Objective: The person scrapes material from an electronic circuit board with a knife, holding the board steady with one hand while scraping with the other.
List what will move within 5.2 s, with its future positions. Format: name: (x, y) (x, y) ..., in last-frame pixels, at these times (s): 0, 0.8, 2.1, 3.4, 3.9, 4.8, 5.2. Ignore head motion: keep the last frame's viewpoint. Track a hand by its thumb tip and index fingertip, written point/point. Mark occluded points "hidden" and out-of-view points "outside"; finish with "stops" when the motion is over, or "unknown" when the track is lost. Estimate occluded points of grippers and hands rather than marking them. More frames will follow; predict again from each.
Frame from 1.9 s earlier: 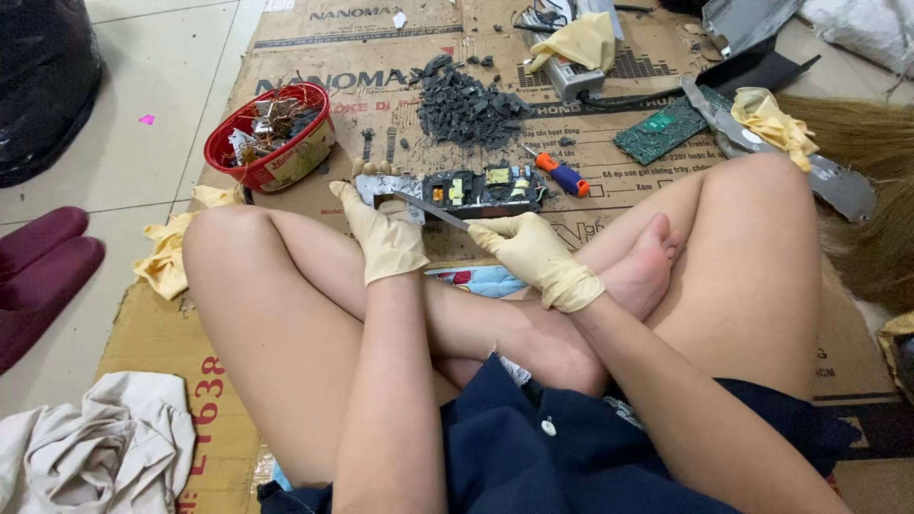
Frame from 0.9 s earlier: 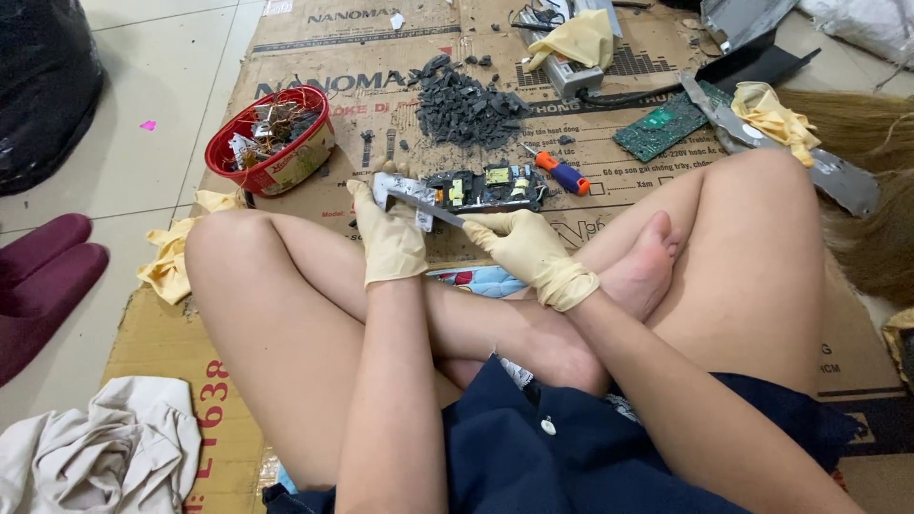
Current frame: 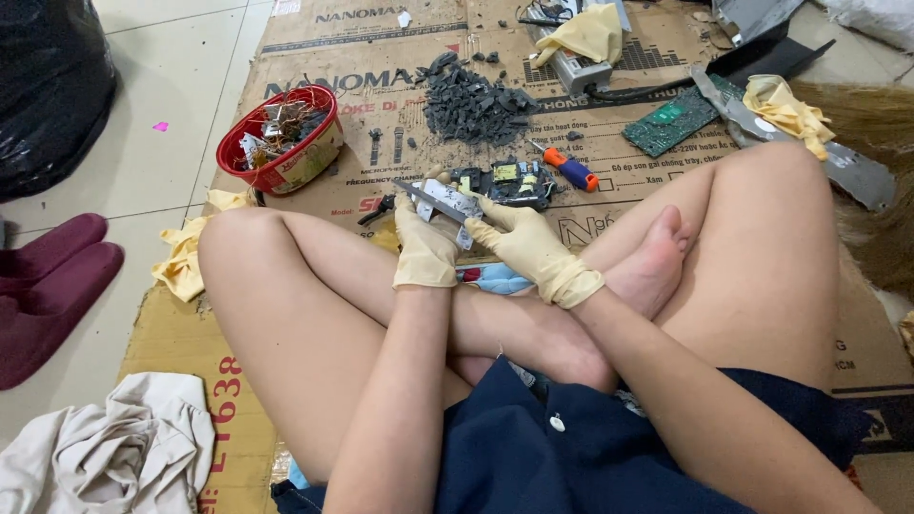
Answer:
knife with yellow handle: (453, 213) (458, 209) (454, 209) (472, 201) (492, 179) (473, 187) (467, 187)
silver-white metal heat sink plate: (447, 201) (447, 200) (445, 199) (465, 194) (480, 188) (489, 170) (490, 169)
left hand: (399, 196)/(431, 172) (394, 193)/(435, 169) (396, 189)/(429, 173) (409, 180)/(466, 172) (441, 165)/(471, 183) (465, 180)/(469, 175) (479, 172)/(475, 173)
right hand: (463, 221)/(471, 198) (468, 223)/(475, 211) (465, 226)/(474, 215) (477, 216)/(482, 204) (506, 199)/(503, 169) (481, 210)/(484, 185) (472, 211)/(481, 198)

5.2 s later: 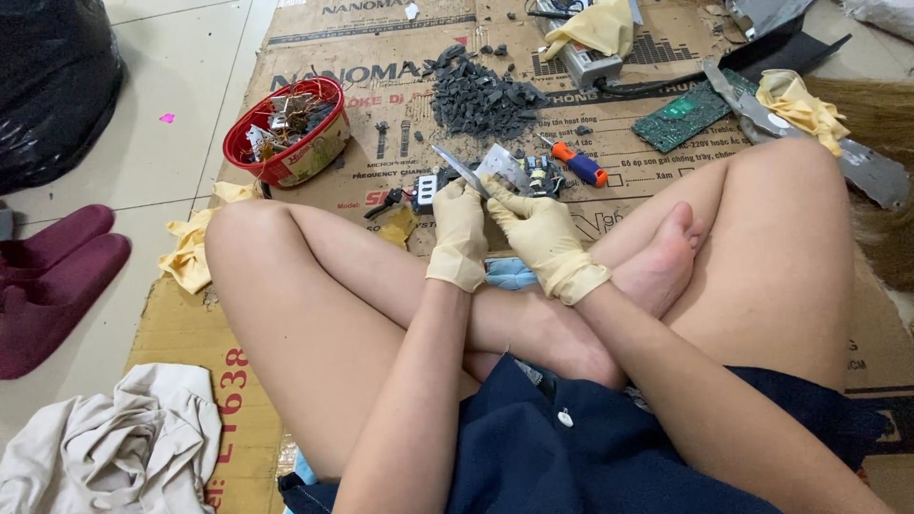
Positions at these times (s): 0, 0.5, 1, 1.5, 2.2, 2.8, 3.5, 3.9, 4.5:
knife with yellow handle: (474, 181) (471, 180) (466, 186) (479, 182) (469, 193) (484, 192) (486, 188) (491, 175) (559, 162)
silver-white metal heat sink plate: (497, 164) (494, 162) (491, 170) (492, 172) (485, 171) (480, 174) (484, 172) (481, 172) (488, 163)
left hand: (485, 167)/(481, 168) (478, 174)/(480, 165) (471, 180)/(473, 175) (466, 183)/(472, 178) (467, 182)/(467, 176) (461, 182)/(461, 178) (463, 185)/(468, 180) (465, 184)/(465, 180) (468, 188)/(468, 170)
right hand: (478, 206)/(488, 193) (478, 203)/(487, 205) (473, 203)/(487, 204) (481, 200)/(495, 200) (480, 203)/(493, 208) (481, 193)/(492, 202) (486, 192)/(492, 209) (496, 191)/(509, 192) (529, 181)/(533, 189)

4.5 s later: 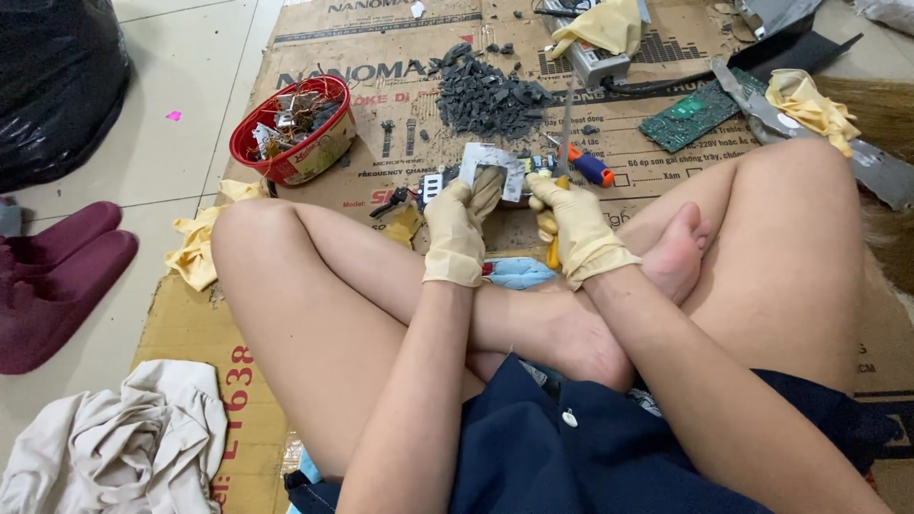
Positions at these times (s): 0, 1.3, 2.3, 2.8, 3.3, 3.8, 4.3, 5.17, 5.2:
knife with yellow handle: (563, 160) (474, 187) (476, 182) (466, 196) (467, 189) (467, 188) (484, 178) (469, 192) (468, 192)
silver-white metal heat sink plate: (491, 161) (461, 150) (463, 163) (457, 162) (458, 160) (461, 159) (470, 165) (465, 155) (464, 156)
left hand: (472, 186)/(471, 168) (445, 172)/(460, 174) (448, 185)/(458, 189) (454, 188)/(459, 185) (446, 180)/(451, 184) (452, 183)/(461, 184) (469, 188)/(468, 194) (471, 190)/(464, 181) (470, 190)/(464, 181)
right hand: (533, 180)/(537, 188) (488, 199)/(506, 238) (484, 198)/(504, 214) (471, 209)/(493, 240) (480, 199)/(496, 225) (476, 202)/(495, 230) (493, 194)/(515, 214) (485, 209)/(501, 232) (487, 209)/(502, 231)

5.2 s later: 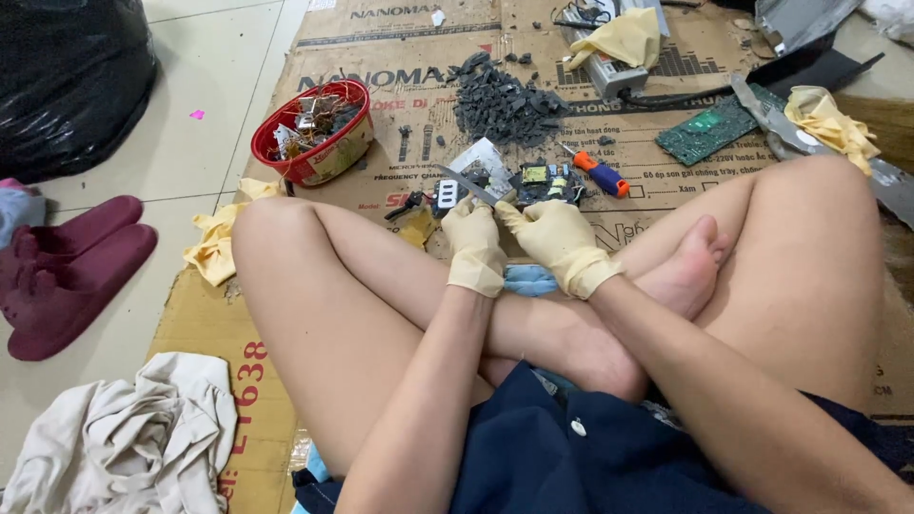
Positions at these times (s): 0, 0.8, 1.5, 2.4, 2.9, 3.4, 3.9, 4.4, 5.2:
silver-white metal heat sink plate: (480, 161) (478, 161) (477, 173) (502, 165) (499, 159) (505, 156) stops
left hand: (485, 195)/(479, 186) (483, 193)/(479, 184) (487, 192)/(479, 191) (495, 203)/(498, 206) (485, 196)/(496, 199) stops
right hand: (503, 213)/(516, 236) (499, 214)/(515, 242) (500, 209)/(518, 236) (508, 211)/(528, 239) (498, 214)/(520, 203) stops

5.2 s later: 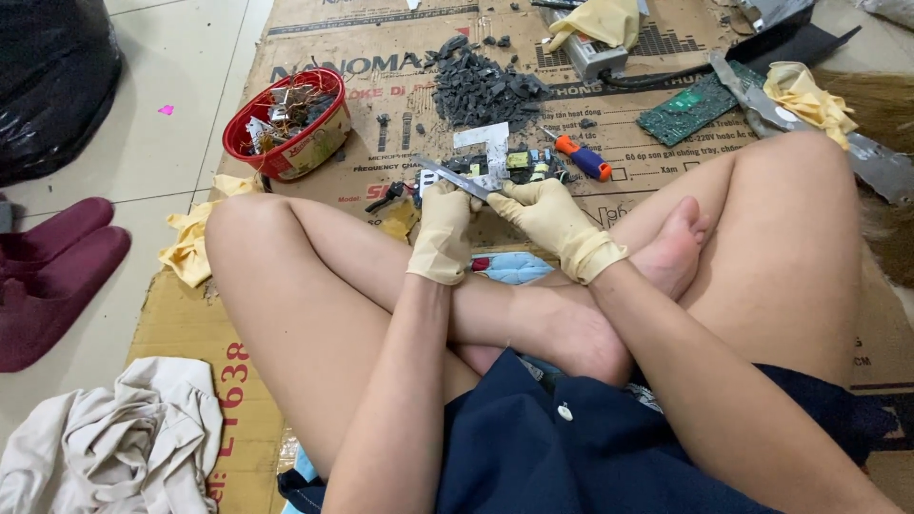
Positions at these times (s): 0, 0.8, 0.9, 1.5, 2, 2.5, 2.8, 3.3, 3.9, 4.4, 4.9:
knife with yellow handle: (476, 190) (478, 184) (478, 184) (473, 183) (475, 185) (474, 183) (480, 179) (482, 175) (488, 171) (478, 177) (475, 186)
left hand: (476, 192)/(481, 189) (480, 186)/(482, 187) (478, 182)/(483, 186) (460, 182)/(475, 179) (479, 201)/(483, 192) (478, 186)/(484, 186) (475, 183)/(486, 182) (489, 185)/(493, 180) (486, 185)/(497, 194) (478, 186)/(490, 191) (474, 190)/(485, 187)
right hand: (489, 200)/(497, 191) (488, 198)/(500, 190) (487, 199)/(498, 191) (485, 188)/(499, 178) (485, 195)/(496, 201) (475, 201)/(491, 201) (485, 195)/(493, 193) (496, 186)/(512, 170) (487, 187)/(503, 175) (486, 189)/(495, 172) (479, 197)/(490, 174)

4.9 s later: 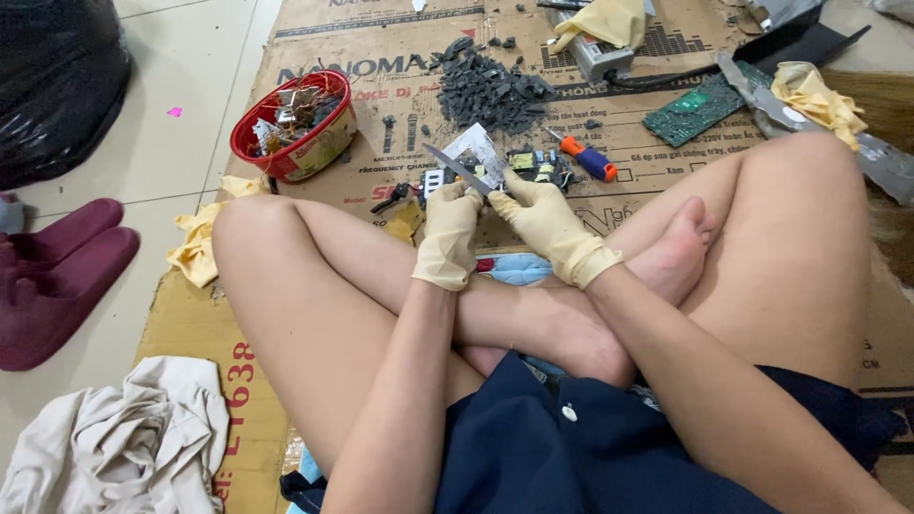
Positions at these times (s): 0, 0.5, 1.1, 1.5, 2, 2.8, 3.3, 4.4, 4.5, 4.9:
knife with yellow handle: (478, 184) (484, 176) (562, 137) (566, 141) (548, 149) (527, 164) (533, 161) (482, 185) (480, 194) (479, 192)
silver-white metal heat sink plate: (473, 147) (475, 147) (447, 168) (455, 173) (466, 156) (492, 231) (473, 200) (483, 215) stops
left hand: (477, 188)/(488, 186) (479, 184)/(487, 187) (467, 195)/(466, 187) (467, 192)/(466, 190) (471, 179)/(481, 182) (495, 180)/(499, 189) (456, 187)/(455, 171) (465, 187)/(473, 186) stops
right hand: (482, 196)/(494, 173) (491, 189)/(498, 171) (527, 156)/(548, 154) (554, 163)/(537, 166) (529, 158)/(539, 187) (512, 198)/(524, 210) (522, 159)/(527, 171) (497, 201)/(507, 204) (493, 208)/(499, 209) (492, 205)/(500, 209)

